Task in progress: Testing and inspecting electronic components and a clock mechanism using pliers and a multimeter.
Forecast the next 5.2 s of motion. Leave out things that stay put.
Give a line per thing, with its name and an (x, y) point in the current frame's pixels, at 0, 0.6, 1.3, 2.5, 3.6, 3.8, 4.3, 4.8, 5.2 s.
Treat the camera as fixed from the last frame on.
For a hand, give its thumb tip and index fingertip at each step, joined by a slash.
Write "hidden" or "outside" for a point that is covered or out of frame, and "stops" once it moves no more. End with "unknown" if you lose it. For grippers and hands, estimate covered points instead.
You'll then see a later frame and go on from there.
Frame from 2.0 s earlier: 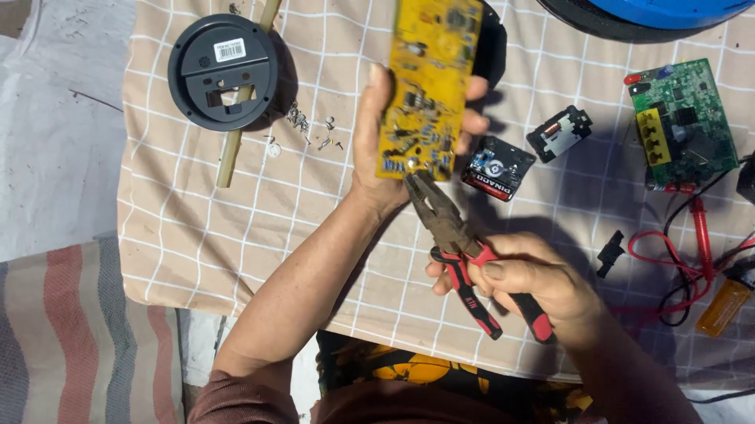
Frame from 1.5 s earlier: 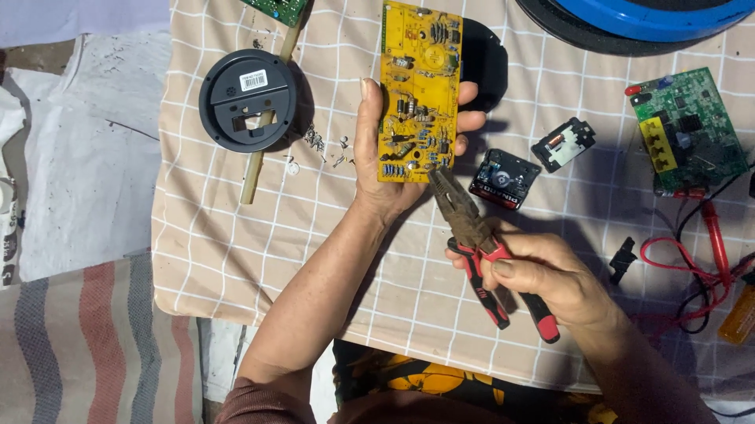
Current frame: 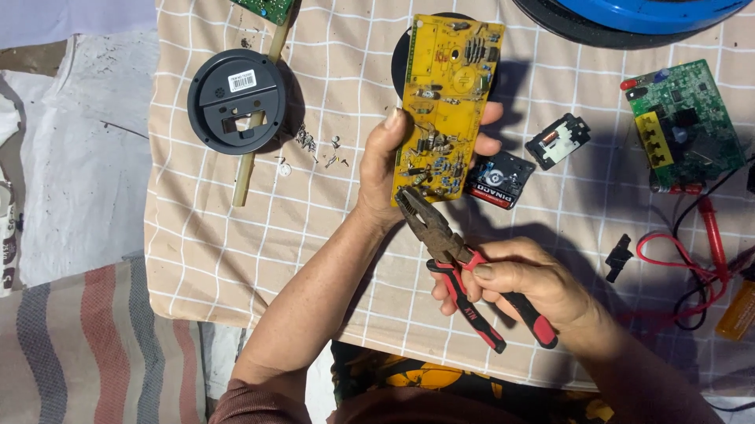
yellow circuit board with green underside: (446, 108) (430, 95) (403, 90) (267, 68) outside (359, 12) (343, 50) stops
red and black pliers: (453, 256) (451, 251) (452, 245) (468, 259) (477, 248) (476, 247) (481, 242) (478, 238) (475, 234)
round dark plastic cover with barcode label: (237, 102) (237, 102) (237, 102) (237, 102) (237, 102) (237, 102) (240, 92) (110, 107) (173, 79)
left hand: (401, 117)/(473, 89) (390, 105)/(455, 79) (363, 93)/(428, 62) (226, 79)/(211, 41) (367, 6)/outside (380, 10)/outside (300, 109)/(180, 62) outside/(60, 63) (184, 95)/(132, 53)
right hand: (480, 275)/(476, 297) (451, 282)/(464, 289) (453, 268)/(437, 266) (487, 266)/(496, 284) (493, 262)/(457, 261) (494, 263)/(457, 264) (495, 258)/(457, 256) (492, 248)/(493, 273) (492, 250)/(494, 272)

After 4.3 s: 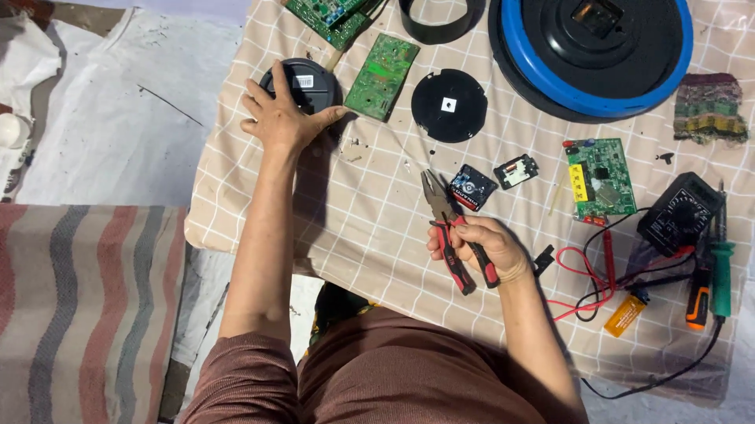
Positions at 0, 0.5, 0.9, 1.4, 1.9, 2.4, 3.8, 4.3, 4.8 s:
red and black pliers: (452, 221) (451, 218) (450, 218) (453, 219) (451, 218) (514, 264) (556, 207) stops
round dark plastic cover with barcode label: (301, 90) (223, 78) (264, 70) (302, 77) (293, 82) stops
left hand: (348, 110)/(274, 61) (196, 78)/(212, 45) (284, 82)/(256, 49) (317, 97)/(267, 54) (408, 241)/(402, 207) (413, 248)/(409, 220) (417, 244)/(415, 220) (411, 241)/(411, 218) (408, 238)/(406, 220)
right hand: (459, 232)/(434, 231) (458, 226)/(456, 243) (458, 230)/(457, 244) (457, 228)/(440, 227) (467, 216)/(450, 218) (494, 282)/(498, 287) (578, 298)/(587, 289) (739, 296)/(738, 288) (589, 237)/(600, 225)

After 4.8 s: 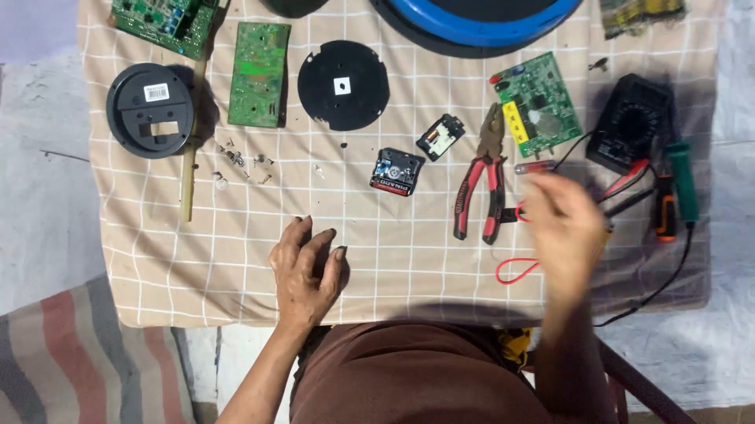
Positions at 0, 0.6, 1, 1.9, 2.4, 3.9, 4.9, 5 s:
red multimeter probe: (559, 193) (559, 193) (559, 193) (559, 193) (562, 192) (351, 277) (345, 207) (349, 204)
black multimeter probe: (629, 201) (629, 201) (629, 201) (629, 201) (629, 201) (639, 200) (442, 159) (439, 159)
left hand: (340, 250)/(330, 234) (338, 250)/(328, 234) (340, 250)/(334, 233) (346, 250)/(342, 237) (344, 248)/(341, 235) (361, 269)/(358, 255) (357, 206)/(355, 193) (358, 204)/(355, 191)
right hand: (528, 189)/(536, 174) (401, 195)/(407, 162) (391, 222)/(389, 201) (619, 219)/(625, 213) (566, 207)/(573, 194) (632, 192)/(628, 211) (474, 149)/(470, 142) (478, 145)/(470, 143)

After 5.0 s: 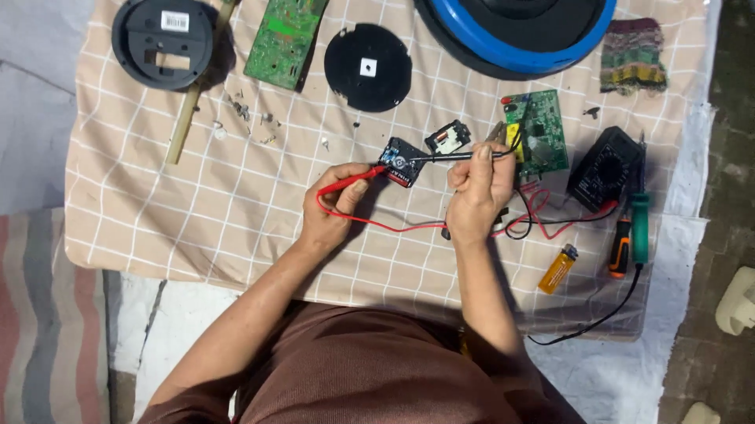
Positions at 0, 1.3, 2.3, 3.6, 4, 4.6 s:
red multimeter probe: (352, 180) (369, 177) stops
left hand: (363, 181)/(363, 168) (381, 177)/(377, 168) stops
right hand: (489, 148)/(481, 146) (468, 161)/(459, 162) stops

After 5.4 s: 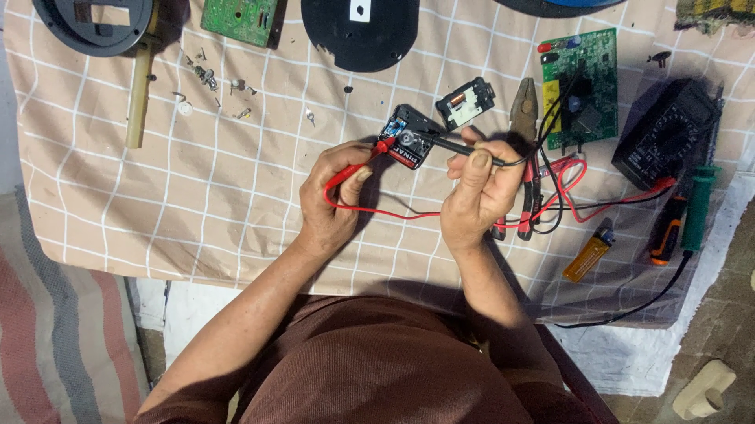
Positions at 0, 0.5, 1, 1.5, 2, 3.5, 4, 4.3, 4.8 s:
red multimeter probe: (357, 164) (356, 162) (357, 163) (357, 163) (359, 165) (417, 115) (415, 116) (409, 113) (382, 144)
black multimeter probe: (453, 146) (443, 144) (440, 141) (439, 142) (490, 127) (494, 130) (496, 124) (493, 124) (468, 146)
left hand: (368, 166)/(368, 156) (369, 163)/(368, 152) (369, 161)/(369, 149) (369, 162)/(369, 150) (371, 165)/(371, 153) (436, 116)/(436, 103) (428, 116)/(432, 107) (424, 118)/(427, 104) (403, 149)/(402, 130)
right hand: (484, 154)/(479, 148) (469, 152)/(466, 144) (464, 150)/(461, 144) (464, 149)/(459, 146) (519, 154)/(520, 140) (512, 145)/(511, 133) (518, 142)/(518, 132) (517, 145)/(516, 136) (510, 162)/(499, 151)

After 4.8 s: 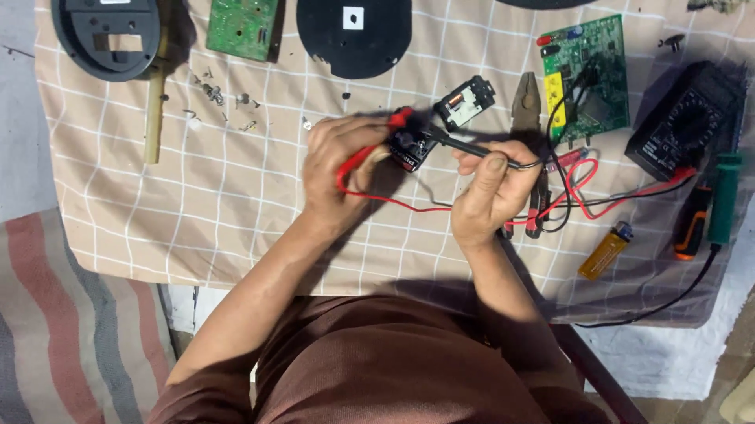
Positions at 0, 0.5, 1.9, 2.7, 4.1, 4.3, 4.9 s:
red multimeter probe: (368, 147) (354, 165) (356, 161) (431, 127) (360, 162) (361, 161) (407, 143)
black multimeter probe: (460, 145) (452, 148) (458, 144) (489, 126) (439, 149) (436, 146) (497, 124)
left hand: (389, 151)/(388, 133) (371, 167)/(368, 155) (373, 162)/(371, 151) (448, 125)/(451, 116) (377, 161)/(376, 151) (378, 161)/(377, 151) (422, 145)/(424, 134)
right hand: (502, 159)/(492, 148) (476, 159)/(472, 149) (473, 154)/(474, 141) (505, 143)/(503, 130) (460, 159)/(457, 148) (457, 158)/(455, 147) (524, 142)/(521, 132)

